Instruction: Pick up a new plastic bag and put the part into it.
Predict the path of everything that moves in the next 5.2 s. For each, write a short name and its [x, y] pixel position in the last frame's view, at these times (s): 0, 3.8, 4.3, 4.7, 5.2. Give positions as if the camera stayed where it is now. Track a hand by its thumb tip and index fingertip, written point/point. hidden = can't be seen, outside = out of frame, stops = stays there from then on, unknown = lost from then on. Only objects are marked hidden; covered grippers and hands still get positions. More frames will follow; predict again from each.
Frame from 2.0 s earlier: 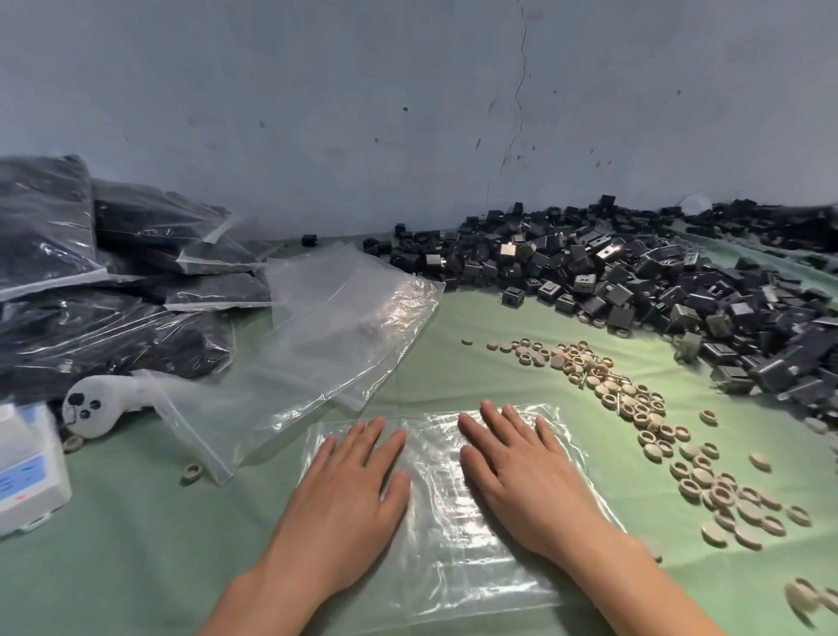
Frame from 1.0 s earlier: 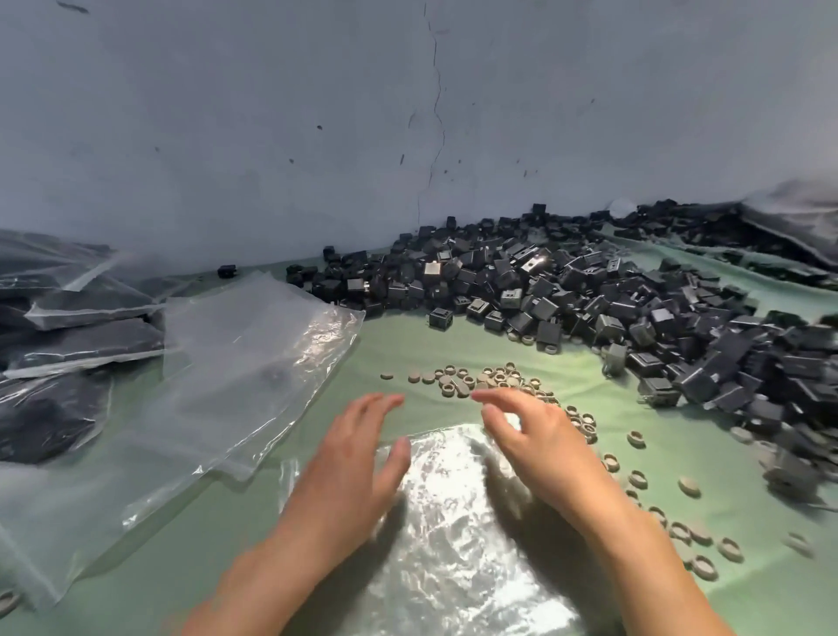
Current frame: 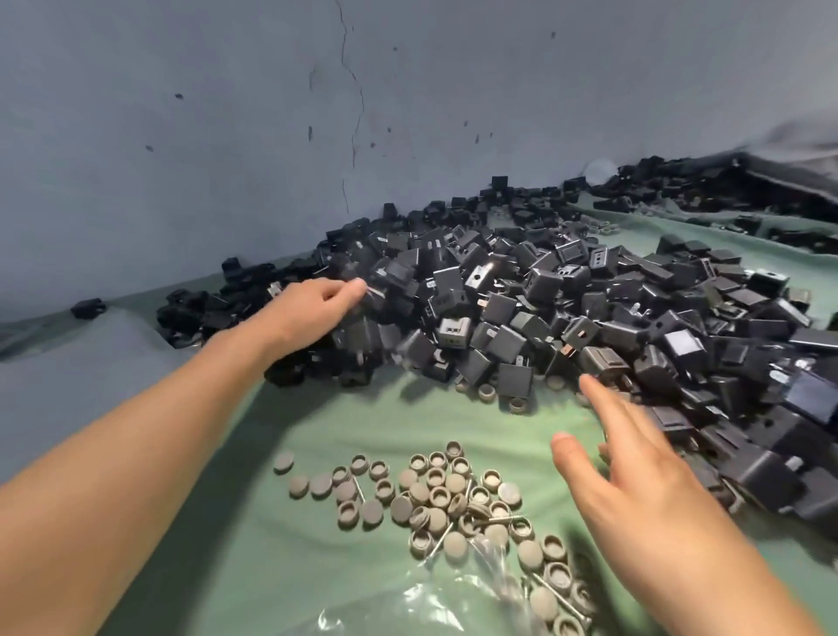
clear plastic zip bag: [406, 616] [488, 610] [509, 610] [449, 553] [369, 505]
handful of black plastic parts: [334, 351] [163, 469] hidden hidden hidden
left hand: [361, 281]/[360, 296] [155, 389]/[212, 420] unknown
right hand: [555, 425]/[574, 355] outside outside outside unknown

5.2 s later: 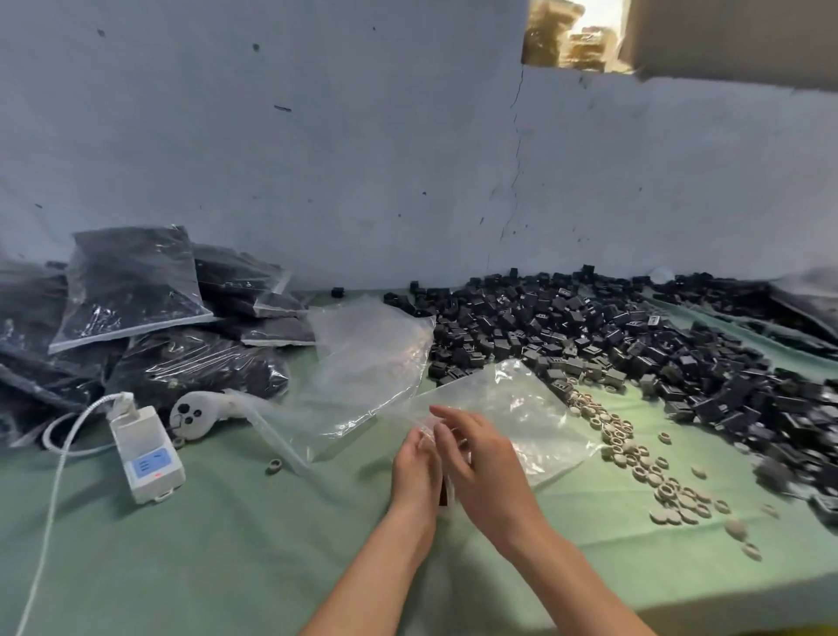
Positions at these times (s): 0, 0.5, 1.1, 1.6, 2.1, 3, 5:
clear plastic zip bag: [498, 426] [492, 428] [490, 422] [505, 430] [486, 422] [458, 451] [457, 445]
handful of black plastic parts: [441, 488] [451, 453] [446, 453] hidden hidden [474, 466] [454, 456]
left hand: [428, 437]/[453, 430] [425, 426]/[444, 437] [464, 437]/[457, 433] [480, 461]/[467, 431] [454, 456]/[461, 439] [490, 461]/[486, 444] [455, 430]/[459, 434]
right hand: [439, 428]/[426, 407] [486, 452]/[490, 427] [481, 457]/[482, 430] [464, 464]/[477, 479] [452, 418]/[442, 422] [528, 445]/[525, 429] [503, 401]/[492, 394]

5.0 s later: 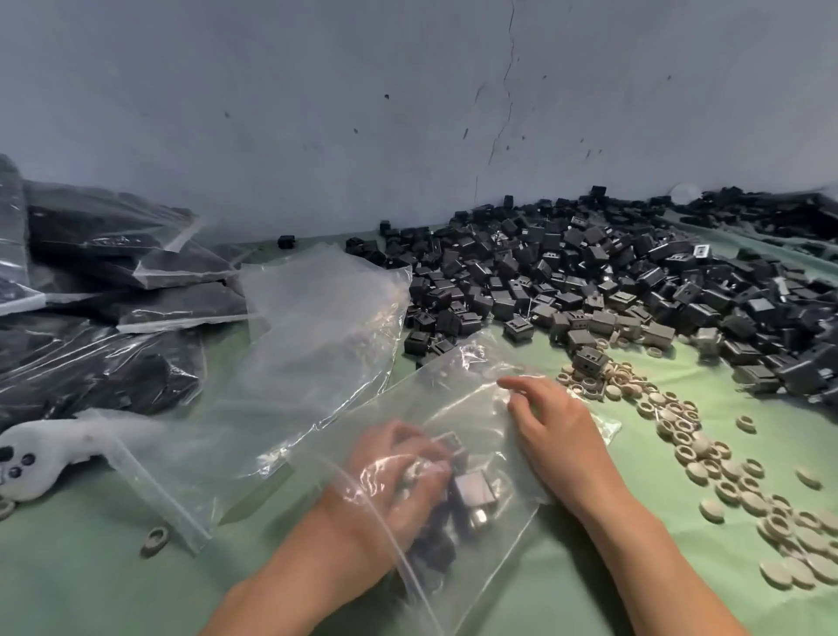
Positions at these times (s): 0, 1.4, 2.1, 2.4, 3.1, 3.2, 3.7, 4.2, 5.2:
clear plastic zip bag: [452, 472] [486, 514] [477, 524] [480, 523] [486, 530] [485, 524] [475, 522] stops
handful of black plastic parts: [448, 505] [449, 570] [443, 574] [445, 573] [454, 581] [453, 577] [450, 564] [466, 551] [475, 563]
left hand: [448, 465]/[453, 462] [510, 486]/[523, 448] [534, 489]/[546, 463] [541, 472]/[541, 447] [552, 462]/[575, 428] [552, 455]/[566, 428] [472, 499]/[506, 457] [525, 491]/[539, 447] [554, 490]/[571, 474]
right hand: [515, 393]/[497, 381] [579, 381]/[563, 399] [581, 408]/[556, 387] [587, 404]/[563, 383] [558, 423]/[547, 422] [555, 418]/[552, 406] [578, 399]/[563, 419] [590, 393]/[569, 417] [594, 391]/[569, 412]

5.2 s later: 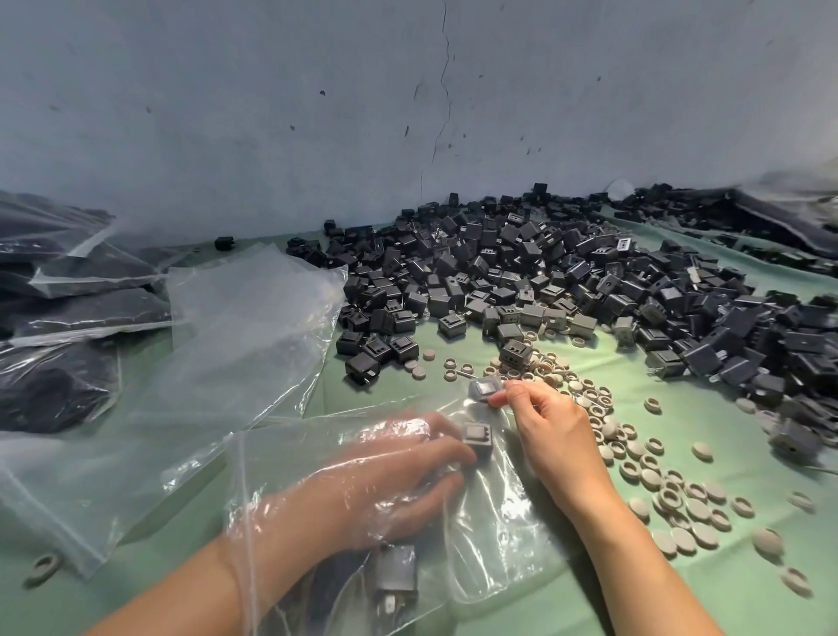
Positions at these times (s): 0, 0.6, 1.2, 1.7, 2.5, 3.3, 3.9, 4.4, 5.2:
clear plastic zip bag: [393, 514] [403, 514] [397, 507] [387, 511] [394, 512] [412, 506] [406, 506] [386, 515] [392, 512]
handful of black plastic parts: [386, 557] [397, 553] [363, 565] [384, 541] [411, 497] [476, 438] [463, 421] [348, 582] [468, 443]
left hand: [464, 480]/[484, 462] [489, 464]/[512, 430] [401, 477]/[417, 449] [404, 556]/[402, 501] [442, 458]/[455, 431] [495, 449]/[499, 437] [459, 446]/[456, 449] [341, 585]/[364, 519] [465, 460]/[478, 449]
right hand: [510, 380]/[488, 402] [528, 377]/[518, 425] [515, 381]/[504, 422] [496, 384]/[486, 427] [499, 382]/[490, 424] [527, 371]/[508, 405] [512, 389]/[521, 435] [506, 410]/[508, 436] [529, 397]/[511, 430]

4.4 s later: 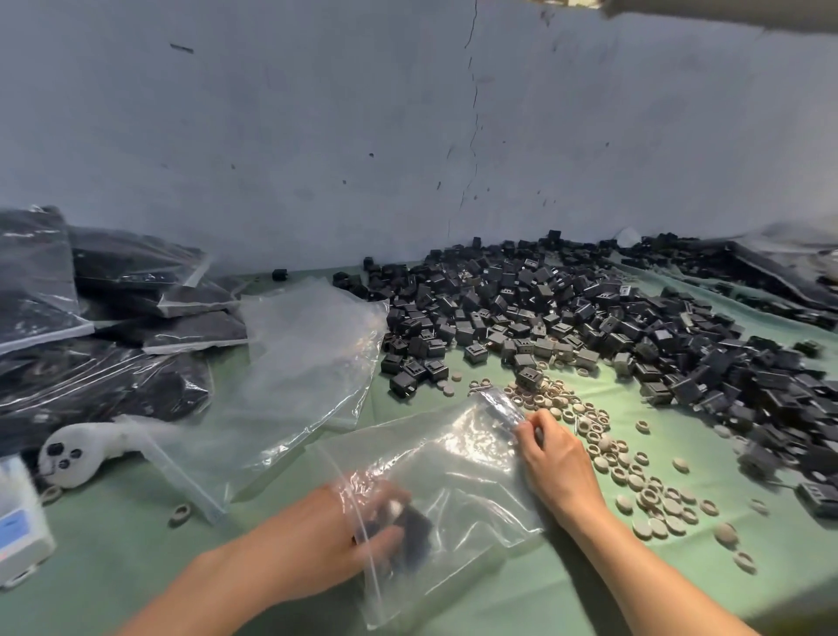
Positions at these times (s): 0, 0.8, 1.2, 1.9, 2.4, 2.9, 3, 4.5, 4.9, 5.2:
clear plastic zip bag: [429, 492] [429, 494] [428, 495] [430, 499] [433, 499] [427, 484] [427, 486] [406, 494] stops
handful of black plastic parts: [409, 527] [493, 441] [501, 444] [523, 438] [522, 427] [509, 415] [510, 415] hidden [504, 436] [502, 430]
left hand: [406, 526]/[418, 487] [490, 452]/[500, 447] [492, 460]/[503, 457] [537, 478]/[523, 474] [530, 458]/[515, 478] [398, 579]/[427, 524] [391, 569]/[419, 532] unknown
right hand: [522, 422]/[522, 442] [540, 412]/[525, 438] [546, 408]/[523, 427] [556, 428]/[539, 448] [559, 427]/[542, 447] [543, 436]/[537, 463] [543, 437]/[537, 463] [551, 447]/[532, 446] stops

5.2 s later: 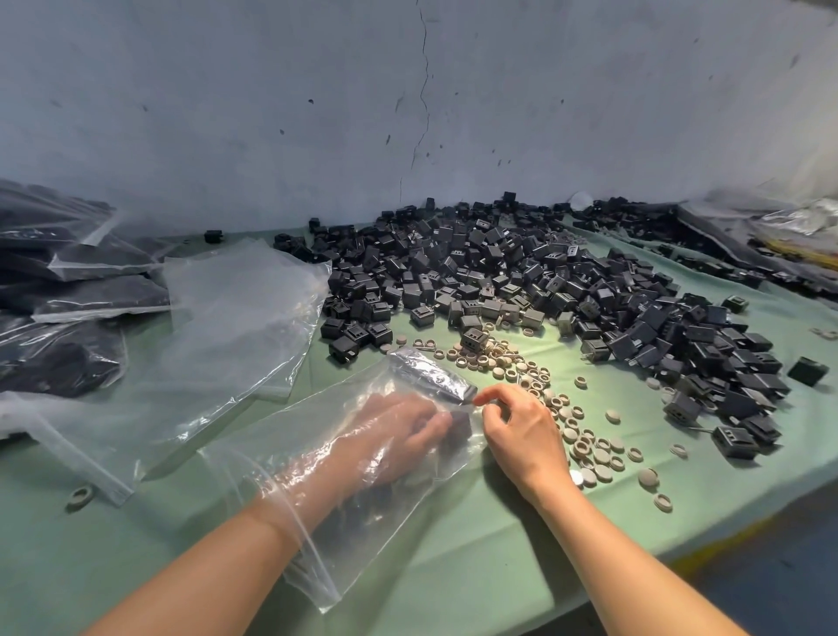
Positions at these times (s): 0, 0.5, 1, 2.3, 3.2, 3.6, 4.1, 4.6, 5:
handful of black plastic parts: [355, 336] [355, 336] hidden hidden [361, 314] [361, 317] [358, 316] [276, 329] [172, 397]
left hand: [451, 411]/[444, 429] [444, 429]/[449, 412] [452, 409]/[466, 429] [141, 377]/[171, 379] [389, 331]/[368, 294] [390, 331]/[382, 300] [381, 321]/[368, 307] [280, 300]/[295, 305] [157, 353]/[188, 353]
right hand: [490, 405]/[472, 404] [490, 404]/[471, 403] [493, 401]/[480, 393] [505, 405]/[492, 419] [509, 405]/[489, 393] [507, 405]/[489, 393] [507, 405]/[488, 392] [509, 405]/[491, 390] [476, 414]/[472, 388]

